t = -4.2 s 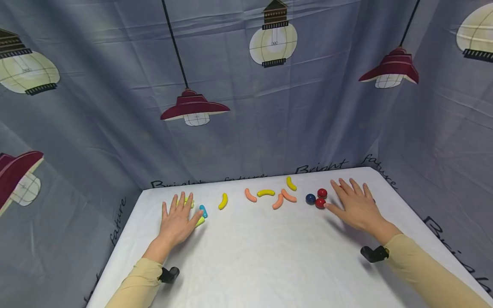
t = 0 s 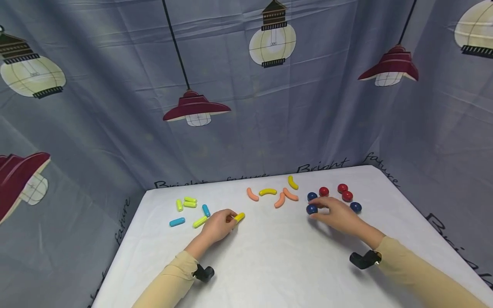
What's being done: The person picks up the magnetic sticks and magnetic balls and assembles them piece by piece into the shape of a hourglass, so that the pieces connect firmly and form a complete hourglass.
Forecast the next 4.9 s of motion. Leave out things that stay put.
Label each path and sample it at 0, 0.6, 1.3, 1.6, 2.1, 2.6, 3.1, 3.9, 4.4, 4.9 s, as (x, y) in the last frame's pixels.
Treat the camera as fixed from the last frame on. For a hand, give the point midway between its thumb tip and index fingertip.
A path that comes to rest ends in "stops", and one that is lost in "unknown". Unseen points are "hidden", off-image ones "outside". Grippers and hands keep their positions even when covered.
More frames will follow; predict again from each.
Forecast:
yellow curved magnetic stick: (238, 218) (235, 214) (234, 213) (242, 218) (246, 221) (251, 224) (254, 224) (255, 226) (252, 236) (250, 236)
dark blue magnetic ball: (312, 209) (287, 225) (287, 224) (287, 225) (284, 224) (278, 223) (270, 222) (266, 223) (263, 223) (262, 223)
left hand: (241, 220) (236, 216) (240, 216) (246, 220) (251, 224) (257, 226) (260, 226) stops
right hand: (315, 211) (290, 227) (291, 227) (291, 228) (289, 226) (281, 225) (273, 224) (269, 225) (267, 224) (279, 216)

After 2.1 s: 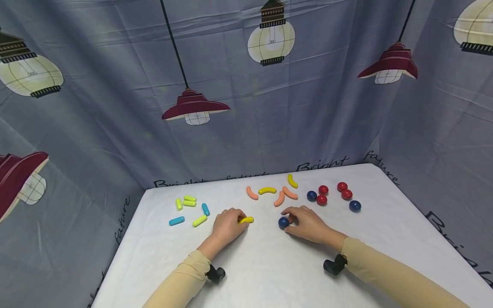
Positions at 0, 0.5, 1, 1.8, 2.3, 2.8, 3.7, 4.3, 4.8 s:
yellow curved magnetic stick: (246, 220) (251, 223) (254, 223) (254, 225) (251, 235) stops
dark blue magnetic ball: (283, 222) (277, 222) (270, 221) (265, 222) (263, 222) stops
pink curved magnetic stick: (280, 199) (280, 199) (280, 199) (280, 199) (280, 199) (280, 199) (278, 199) (285, 215) (284, 216)
left hand: (251, 222) (257, 225) (259, 225) (261, 228) stops
right hand: (289, 225) (281, 224) (272, 223) (268, 224) (267, 223) (279, 215) (279, 214) (290, 218) (289, 218)

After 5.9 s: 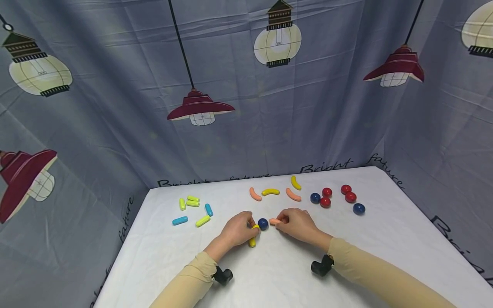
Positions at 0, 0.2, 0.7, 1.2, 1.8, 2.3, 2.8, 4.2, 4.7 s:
yellow curved magnetic stick: (253, 237) (253, 237) (252, 238) (253, 240) (256, 244) (256, 244) (259, 252) stops
dark blue magnetic ball: (263, 223) (263, 223) (263, 223) (262, 224) (260, 225) (258, 230) (256, 235) stops
pink curved magnetic stick: (277, 222) (276, 222) (275, 222) (275, 223) (275, 221) (273, 221) (267, 223) stops
right hand: (281, 225) (281, 225) (280, 225) (280, 225) (286, 227) (285, 226) (275, 224) (323, 202) (351, 195)

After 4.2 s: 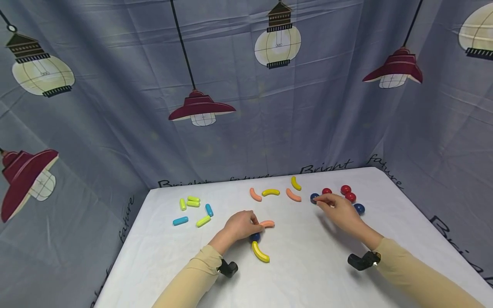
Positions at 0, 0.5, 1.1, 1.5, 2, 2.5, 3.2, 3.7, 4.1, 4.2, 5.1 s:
yellow curved magnetic stick: (260, 254) (260, 254) (260, 254) (260, 254) (260, 254) (260, 254) (257, 252) (259, 254) (260, 254) (260, 255) (266, 262)
dark blue magnetic ball: (256, 237) (256, 237) (256, 237) (256, 237) (256, 237) (256, 237) (253, 236) (254, 237) (254, 237) (254, 238) (253, 247)
pink curved magnetic stick: (266, 224) (266, 224) (265, 224) (265, 224) (265, 224) (264, 224) (264, 222) (264, 223) (264, 223) (263, 224) (257, 231)
dark blue magnetic ball: (360, 209) (359, 209) (358, 209) (358, 210) (356, 210) (349, 207) (293, 219) (280, 223) (278, 223) (277, 223) (269, 224)
right hand: (322, 202) (350, 195) (367, 202) (368, 206) (363, 212) (353, 208) (297, 220) (284, 225) (282, 225) (281, 225) (274, 226)

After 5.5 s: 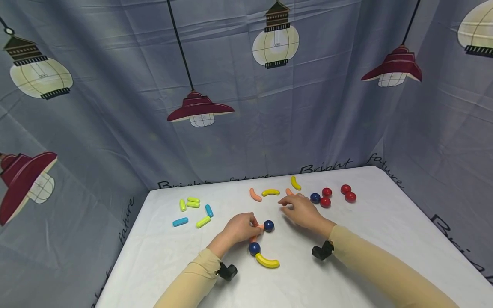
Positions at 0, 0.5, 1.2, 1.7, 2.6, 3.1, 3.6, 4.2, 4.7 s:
yellow curved magnetic stick: (267, 263) (267, 263) (267, 263) (267, 263) (267, 263) (267, 263) (267, 263) (282, 261) (290, 262)
dark blue magnetic ball: (254, 248) (254, 248) (254, 248) (254, 248) (254, 248) (254, 248) (254, 248) (264, 255) (273, 265)
pink curved magnetic stick: (257, 232) (257, 232) (258, 231) (257, 232) (257, 231) (257, 232) (256, 232) (257, 242) (258, 255)
dark blue magnetic ball: (269, 226) (269, 226) (269, 226) (269, 226) (269, 226) (269, 226) (267, 225) (264, 226) (258, 238)
pink curved magnetic stick: (290, 193) (290, 195) (293, 212) (295, 220) (287, 224) (281, 226) (280, 225) (278, 222) (269, 226)
right hand: (285, 208) (292, 203) (295, 224) (298, 219) (291, 228) (285, 229) (285, 231) (289, 227) (277, 228)

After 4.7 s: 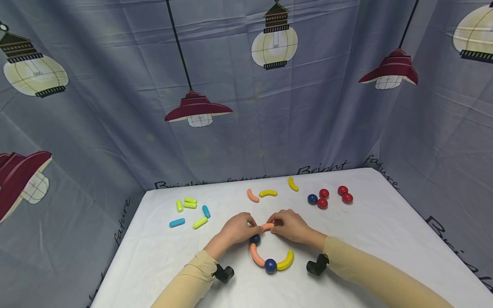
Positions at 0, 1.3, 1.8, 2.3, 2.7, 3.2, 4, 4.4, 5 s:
red magnetic ball: (322, 204) (322, 203) (323, 203) (322, 205) (324, 210) (296, 214) (275, 226) (272, 228) (272, 229)
right hand: (275, 229) (329, 201) (329, 203) (328, 205) (327, 211) (300, 216) (277, 228) (282, 232) (297, 256)

